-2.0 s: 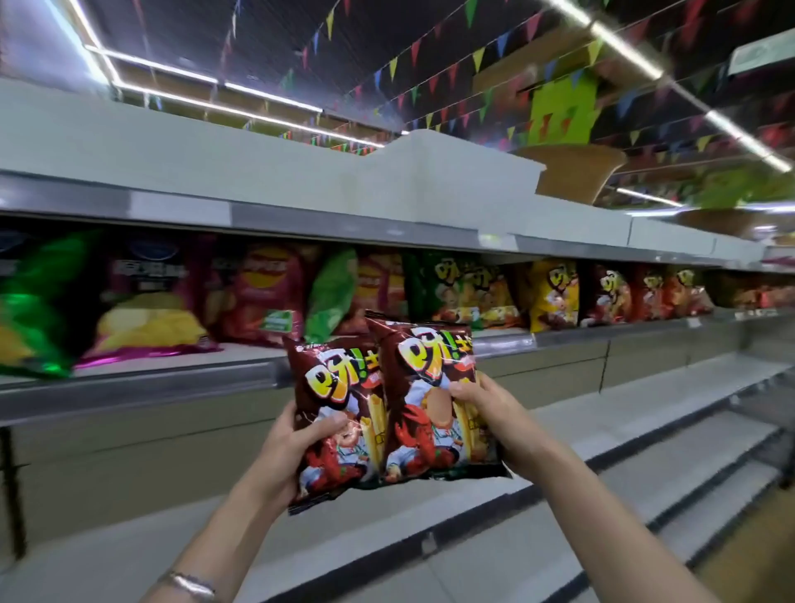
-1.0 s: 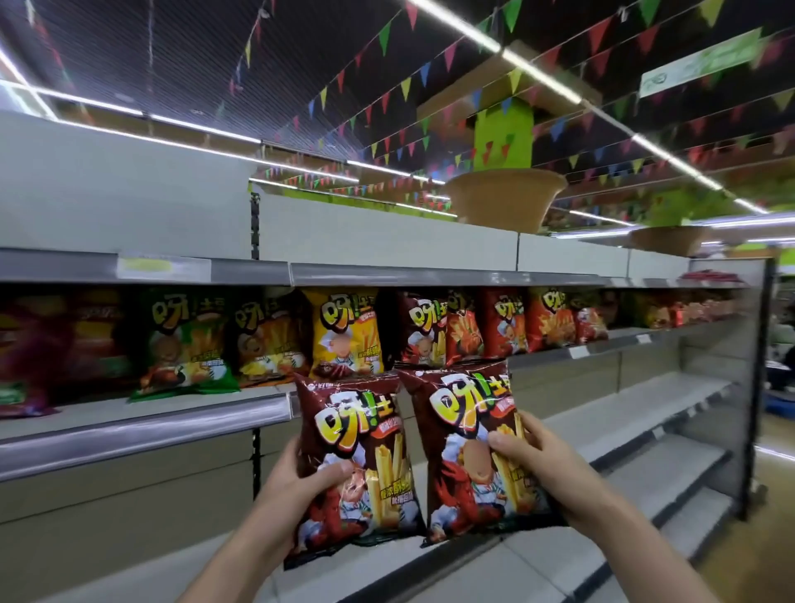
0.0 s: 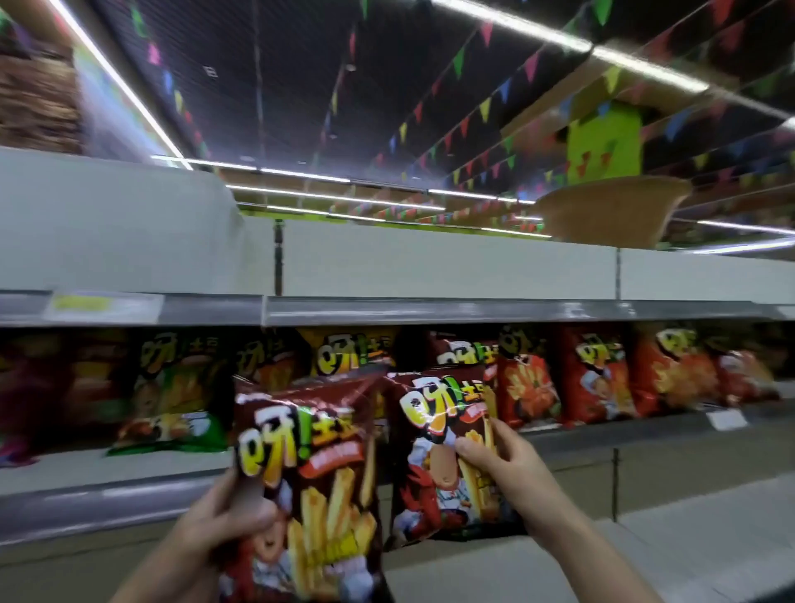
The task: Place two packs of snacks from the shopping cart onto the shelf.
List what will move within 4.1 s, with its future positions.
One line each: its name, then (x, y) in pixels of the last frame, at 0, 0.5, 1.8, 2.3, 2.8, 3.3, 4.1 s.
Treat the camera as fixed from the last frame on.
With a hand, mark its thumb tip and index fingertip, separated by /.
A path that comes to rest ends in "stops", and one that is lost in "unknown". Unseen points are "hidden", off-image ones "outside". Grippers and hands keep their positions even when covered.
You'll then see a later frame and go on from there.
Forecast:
dark red potato stick bag: (308, 491) (278, 537) (90, 458) (172, 425) (188, 423) (221, 419) (223, 436)
dark red potato stick bag: (447, 456) (412, 447) (220, 400) (261, 381) (274, 393) stops
left hand: (262, 575)/(299, 467) outside/(268, 499) (31, 477)/(93, 423) (142, 432)/(171, 401) (171, 424)/(182, 388) (210, 415)/(220, 405) (219, 438)/(219, 416)
right hand: (454, 450)/(457, 419) (427, 450)/(423, 396) (230, 401)/(268, 342) (260, 402)/(273, 365) (332, 414)/(369, 388) (362, 414)/(368, 370) (422, 375)/(442, 360)

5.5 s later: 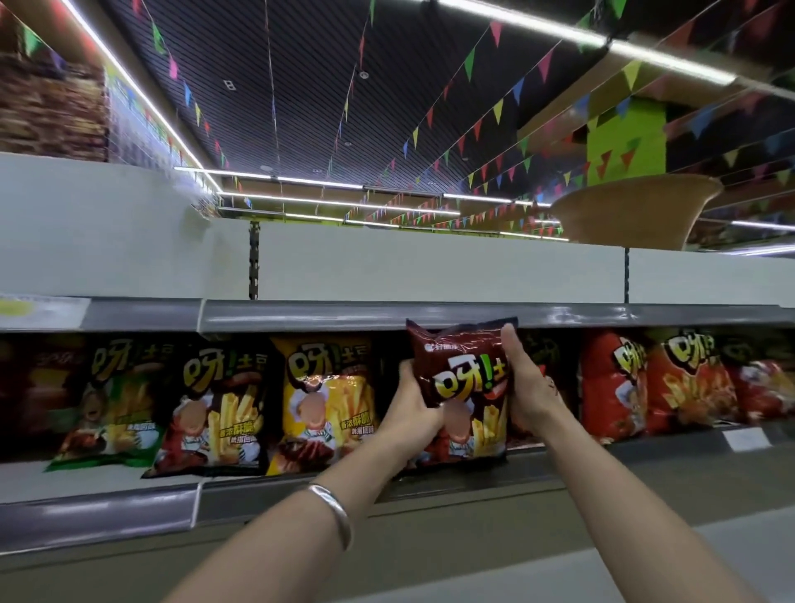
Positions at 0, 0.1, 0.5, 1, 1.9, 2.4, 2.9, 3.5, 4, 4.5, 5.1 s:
dark red potato stick bag: (462, 393) (466, 392) (452, 390) (454, 394) (451, 390) (446, 389) (457, 388) (466, 383) hidden hidden hidden
left hand: (465, 398)/(427, 353) (476, 397)/(429, 352) (464, 391)/(416, 355) (466, 398)/(426, 348) (490, 415)/(466, 363) (484, 416)/(461, 364) (495, 428)/(485, 362) (457, 464)/(464, 393) outside unknown
right hand: (485, 325)/(467, 340) (475, 337)/(482, 335) (464, 332)/(476, 343) (464, 342)/(502, 339) (493, 394)/(526, 366) (511, 392)/(553, 352) (503, 390)/(546, 354) (493, 387)/(517, 351) outside unknown

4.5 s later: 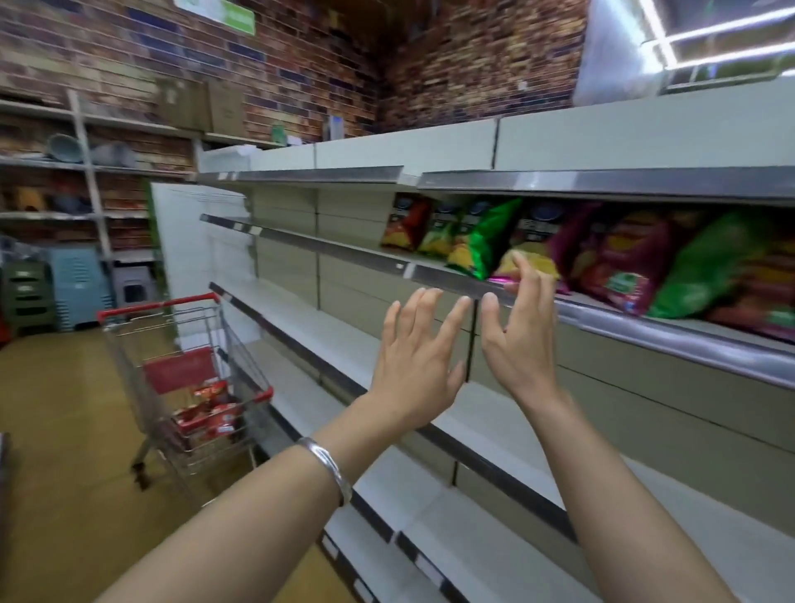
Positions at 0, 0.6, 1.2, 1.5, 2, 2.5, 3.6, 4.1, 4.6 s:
orange-red tomato potato stick bag: hidden hidden (210, 393) (210, 393) (210, 393) (212, 388) (225, 297) (270, 289) (360, 329)
red Lay's chip bag: hidden hidden (179, 412) (179, 412) (179, 412) (177, 411) (195, 311) hidden hidden
left hand: (460, 362)/(459, 296) (254, 288)/(243, 252) (167, 304)/(152, 280) (173, 330)/(159, 314) (191, 389)/(180, 398) (180, 416)/(173, 407) (190, 315)/(188, 297) unknown
right hand: (489, 293)/(511, 255) (280, 264)/(291, 242) (205, 294)/(213, 279) (205, 321)/(211, 307) (197, 378)/(205, 375) (215, 389)/(217, 373) (221, 289)/(238, 288) (236, 292)/(253, 293) (343, 343)/(386, 293)

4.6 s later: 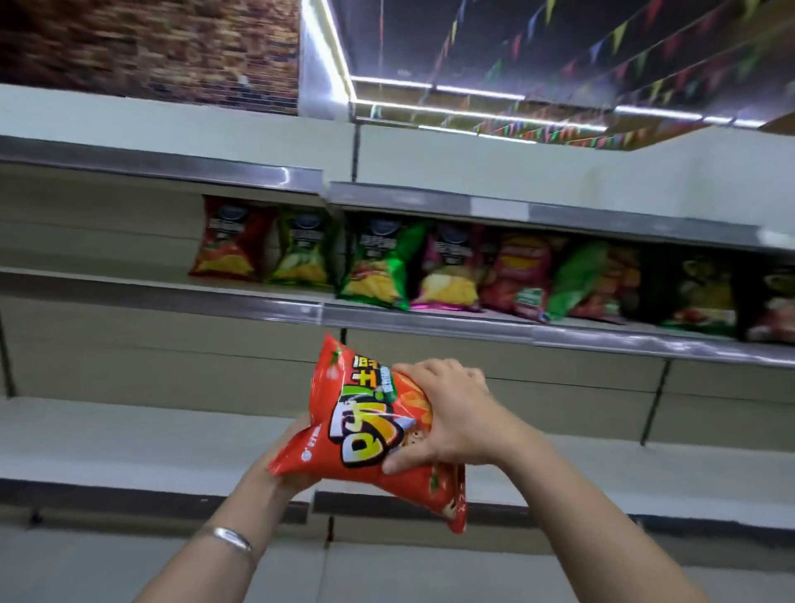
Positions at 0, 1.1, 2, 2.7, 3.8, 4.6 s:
orange-red tomato potato stick bag: (373, 429) outside outside outside outside outside
left hand: (398, 431)/(396, 406) outside outside outside outside outside
right hand: (378, 467)/(386, 361) outside outside outside outside outside

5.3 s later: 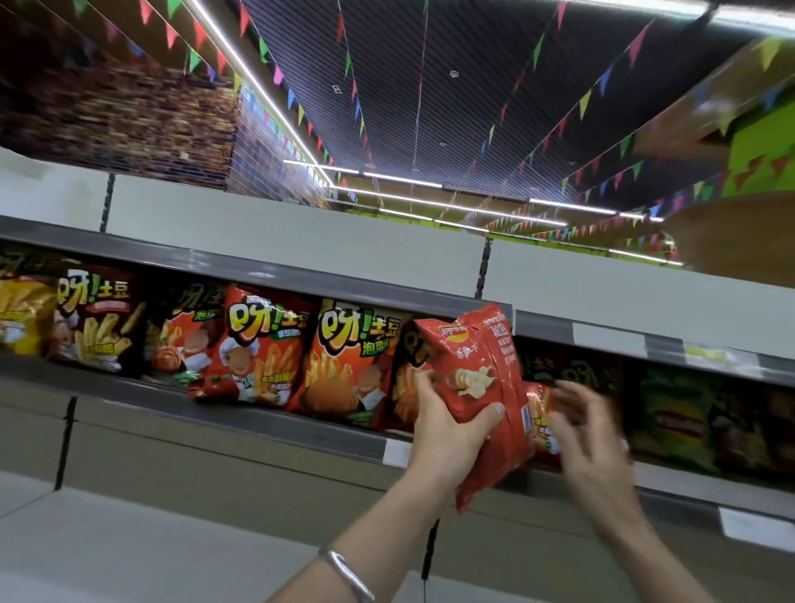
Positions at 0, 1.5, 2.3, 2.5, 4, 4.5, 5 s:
red Lay's chip bag: (478, 398) (318, 433) outside outside outside outside outside
left hand: (507, 403)/(450, 361) (318, 486)/(321, 418) outside outside outside outside outside
right hand: (539, 405)/(552, 377) (325, 454)/(366, 368) outside outside outside outside outside

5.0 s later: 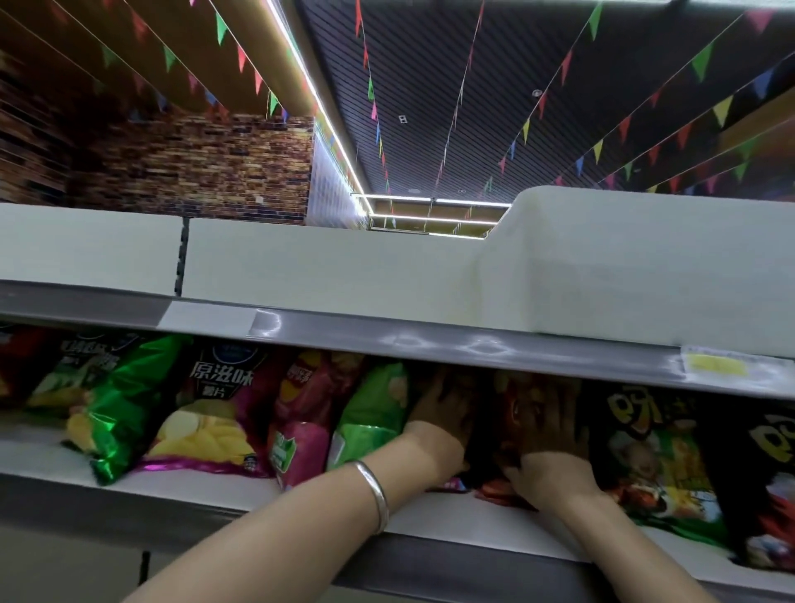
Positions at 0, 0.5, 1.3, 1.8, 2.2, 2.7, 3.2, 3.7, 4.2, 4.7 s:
red Lay's chip bag: (522, 435) (534, 449) hidden hidden hidden hidden hidden hidden hidden hidden
left hand: (468, 442)/(479, 386) (403, 497)/(401, 456) outside outside outside unknown
right hand: (488, 452)/(525, 376) (436, 436)/(469, 381) outside outside outside outside outside outside outside outside

